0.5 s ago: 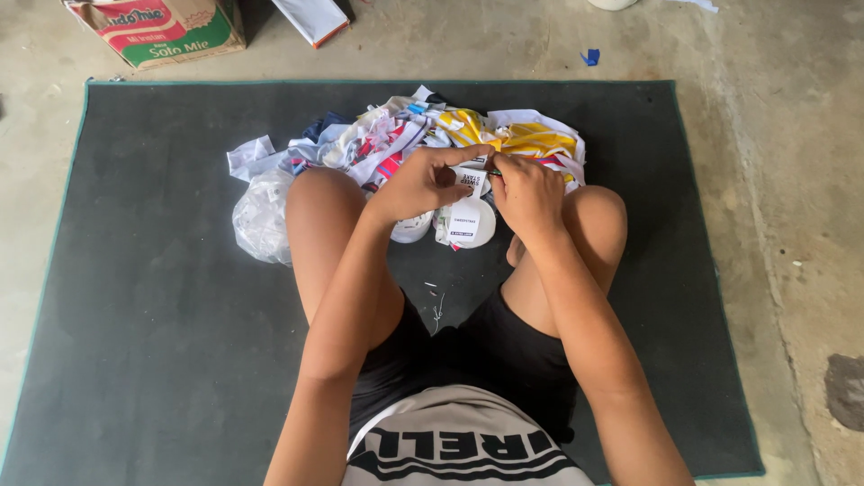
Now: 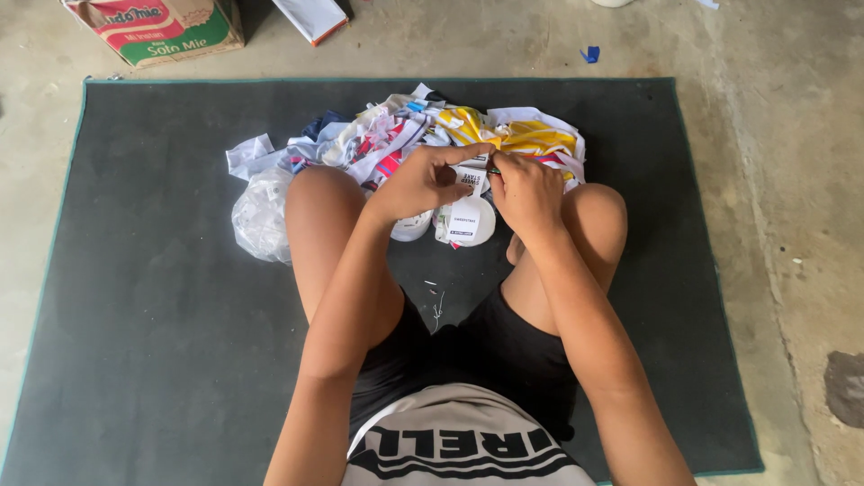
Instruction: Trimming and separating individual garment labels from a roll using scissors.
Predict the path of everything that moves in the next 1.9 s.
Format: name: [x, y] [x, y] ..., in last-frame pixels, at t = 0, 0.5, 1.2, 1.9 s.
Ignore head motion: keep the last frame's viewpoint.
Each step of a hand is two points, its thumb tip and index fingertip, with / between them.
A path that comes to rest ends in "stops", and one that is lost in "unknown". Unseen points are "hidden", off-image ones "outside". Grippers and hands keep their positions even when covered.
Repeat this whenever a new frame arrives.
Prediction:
red-handled scissors: [494, 171] [528, 155] [553, 145] [570, 170]
white printed garment label: [470, 180] [463, 191] [448, 186] [411, 207]
left hand: [470, 189]/[493, 147] [467, 183]/[485, 133] [445, 176]/[448, 130] [394, 194]/[393, 188]
right hand: [497, 173]/[500, 173] [502, 150]/[500, 153] [526, 138]/[511, 140] [547, 153]/[525, 161]

